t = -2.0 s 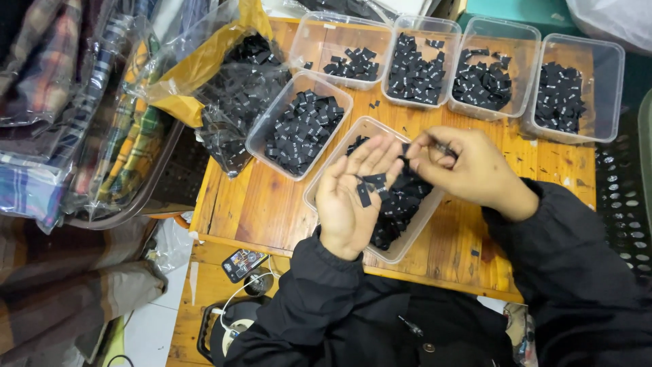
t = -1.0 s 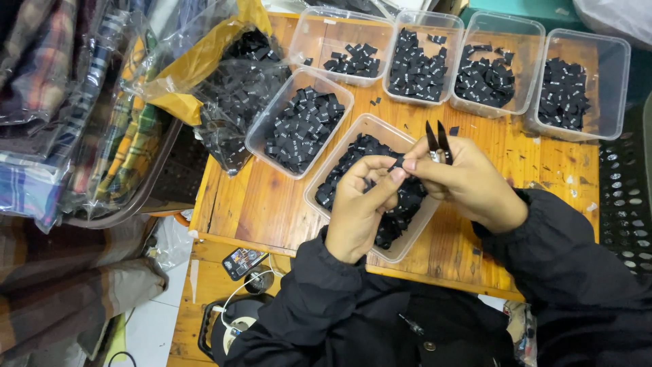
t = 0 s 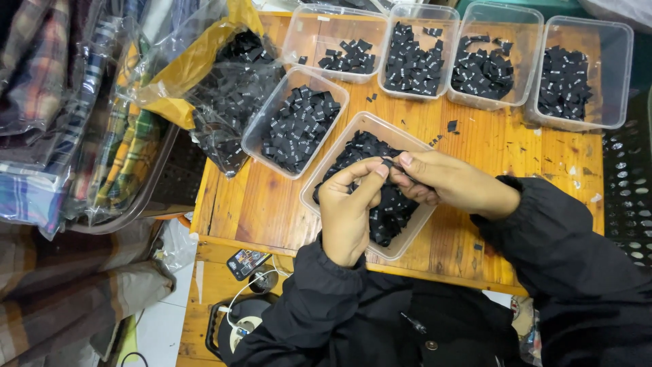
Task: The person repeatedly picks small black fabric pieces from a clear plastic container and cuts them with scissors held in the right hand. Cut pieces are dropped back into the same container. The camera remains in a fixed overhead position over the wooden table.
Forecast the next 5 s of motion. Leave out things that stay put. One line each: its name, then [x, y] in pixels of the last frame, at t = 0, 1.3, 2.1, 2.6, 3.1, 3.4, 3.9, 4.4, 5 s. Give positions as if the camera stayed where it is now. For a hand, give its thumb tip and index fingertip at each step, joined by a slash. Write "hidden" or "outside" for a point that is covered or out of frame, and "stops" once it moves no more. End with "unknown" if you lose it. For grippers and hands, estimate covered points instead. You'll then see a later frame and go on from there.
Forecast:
black thread snips: [410, 174] [408, 175] [408, 174] [413, 167] [424, 155] [428, 147] [418, 158] [408, 173] [407, 172]
right hand: [398, 153]/[403, 188] [393, 155]/[413, 186] [398, 153]/[415, 186] [406, 144]/[412, 185] [393, 174]/[384, 165] [402, 159]/[396, 161] [419, 142]/[397, 169] [404, 152]/[397, 180] [405, 151]/[402, 180]

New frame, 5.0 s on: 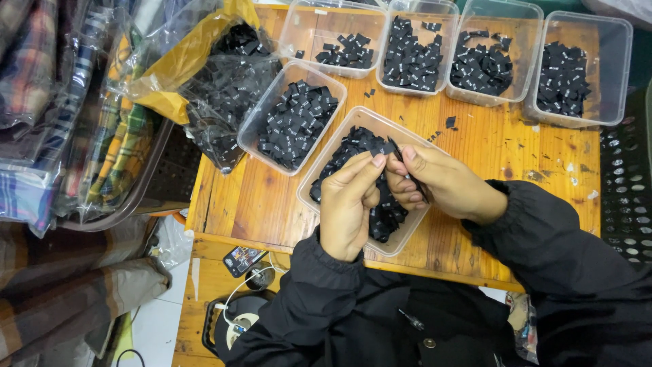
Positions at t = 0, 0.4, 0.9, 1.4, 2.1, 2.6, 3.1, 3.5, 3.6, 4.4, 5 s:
black thread snips: [405, 168] [406, 169] [409, 163] [451, 120] [414, 168] [411, 170] [392, 183] [426, 146] [424, 150] [417, 162] [405, 176]
small black fabric label: [382, 149] [382, 149] [383, 151] [407, 126] hidden hidden hidden hidden hidden hidden hidden
small black fabric label: hidden hidden hidden hidden [364, 182] [360, 182] [363, 180] [381, 160] [378, 161] [383, 180] [379, 173]
left hand: [381, 160]/[382, 149] [381, 160]/[382, 148] [383, 160]/[384, 146] [366, 164]/[386, 157] [317, 158]/[368, 124] [320, 162]/[368, 123] [311, 167]/[358, 118] [384, 183]/[365, 142] [389, 188]/[371, 148] [378, 177]/[376, 172] [376, 173]/[374, 168]
right hand: [403, 147]/[401, 177] [403, 148]/[400, 178] [407, 142]/[402, 173] [413, 128]/[415, 120] [387, 181]/[370, 158] [387, 177]/[372, 165] [370, 192]/[360, 169] [389, 162]/[377, 158] [386, 166]/[375, 161] [407, 129]/[392, 183] [388, 158]/[405, 196]

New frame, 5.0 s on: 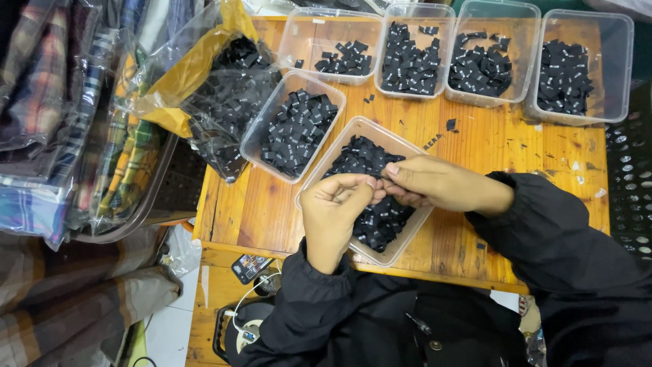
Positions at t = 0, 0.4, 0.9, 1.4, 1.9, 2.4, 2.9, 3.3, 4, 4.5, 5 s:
black thread snips: [403, 181] [403, 181] [403, 184] [403, 184] [404, 184] [404, 184] [410, 161] [413, 153] [400, 176] stops
right hand: [386, 165]/[404, 202] [380, 164]/[408, 199] [379, 167]/[407, 195] [378, 167]/[408, 194] [378, 168]/[409, 195] [382, 169]/[410, 197] [382, 188]/[375, 184] [387, 166]/[381, 166] [391, 159]/[388, 191] [385, 163]/[398, 195] [383, 161]/[400, 195]

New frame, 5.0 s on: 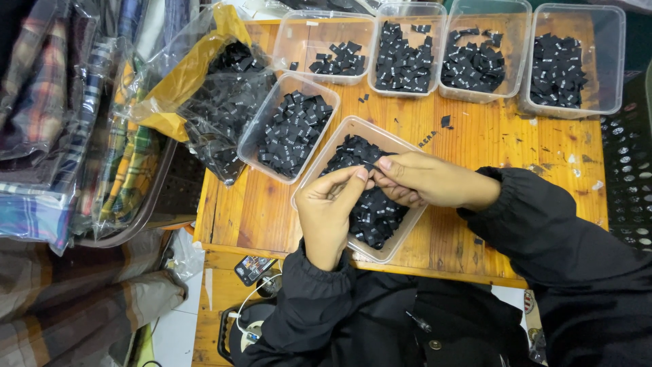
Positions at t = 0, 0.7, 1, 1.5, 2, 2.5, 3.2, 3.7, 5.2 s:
black thread snips: [392, 177] [393, 179] [394, 177] [394, 178] [398, 154] [407, 142] [565, 43] [581, 60] [410, 143]
small black fabric label: [368, 168] [368, 171] [368, 171] [370, 172] [365, 170] [374, 166] [519, 74] hidden hidden
small black fabric label: hidden hidden hidden hidden hidden hidden hidden [375, 195] [353, 175]
left hand: [365, 171]/[363, 162] [363, 170]/[363, 165] [365, 172]/[364, 164] [367, 173]/[365, 164] [357, 168]/[363, 163] [343, 174]/[353, 155] [363, 209]/[357, 204] [377, 197]/[378, 197] [344, 168]/[374, 167]
right hand: [376, 159]/[393, 192] [373, 160]/[397, 192] [378, 159]/[399, 192] [376, 160]/[399, 191] [369, 168]/[375, 178] [386, 163]/[381, 163] [540, 65]/[544, 64] [564, 69]/[564, 75] [387, 165]/[381, 156]

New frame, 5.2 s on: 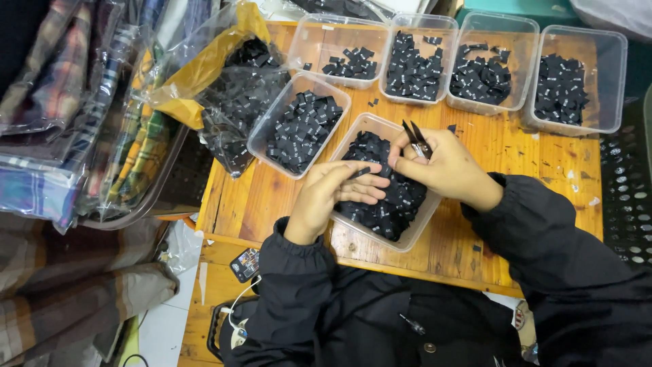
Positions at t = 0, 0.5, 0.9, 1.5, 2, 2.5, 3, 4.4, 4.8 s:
black thread snips: [419, 145] [417, 151] [419, 144] [416, 151] [417, 148] [417, 148] [410, 168] [406, 175] [406, 175]
small black fabric label: [362, 172] [378, 171] [372, 170] [382, 178] [383, 162] [388, 173] [377, 162] [382, 166] [382, 165]
left hand: [354, 164]/[381, 166] [372, 179]/[374, 149] [376, 171]/[374, 166] [382, 177]/[381, 169] [387, 172]/[382, 159] [389, 181]/[387, 173] [379, 164]/[377, 158] [382, 167]/[379, 160] [383, 169]/[380, 160]
right hand: [394, 165]/[389, 156] [388, 176]/[388, 166] [391, 161]/[385, 157] [391, 179]/[388, 172] [385, 161]/[383, 158] [386, 168]/[383, 164] [397, 145]/[395, 183] [387, 155]/[404, 184] [386, 156]/[405, 184]

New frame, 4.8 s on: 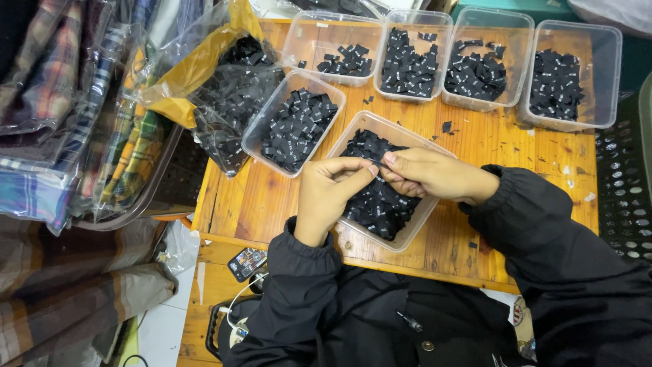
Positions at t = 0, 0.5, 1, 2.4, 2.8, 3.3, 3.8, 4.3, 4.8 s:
black thread snips: [400, 172] [401, 173] [409, 143] hidden hidden [374, 166] [385, 164] [370, 215] [379, 227]
clear plastic tub full of black labels: [377, 180] [377, 180] [377, 180] [375, 180] [378, 182] [378, 182] [378, 182] [366, 232] [350, 238]
small black fabric label: hidden hidden hidden hidden hidden [348, 176] [356, 188] [335, 219] [346, 219]
left hand: [377, 166]/[374, 158] [377, 165]/[375, 159] [372, 160]/[375, 155] [335, 150]/[338, 141] [319, 160]/[324, 155] [330, 177]/[334, 171] [352, 192]/[350, 188] [335, 224]/[335, 223] [344, 225]/[344, 227]
right hand: [380, 154]/[400, 182] [381, 155]/[402, 182] [379, 153]/[379, 156] [405, 147]/[390, 143] [362, 158]/[361, 155] [352, 180]/[353, 175] [361, 187]/[361, 180] [361, 196]/[347, 210] [374, 212]/[376, 242]

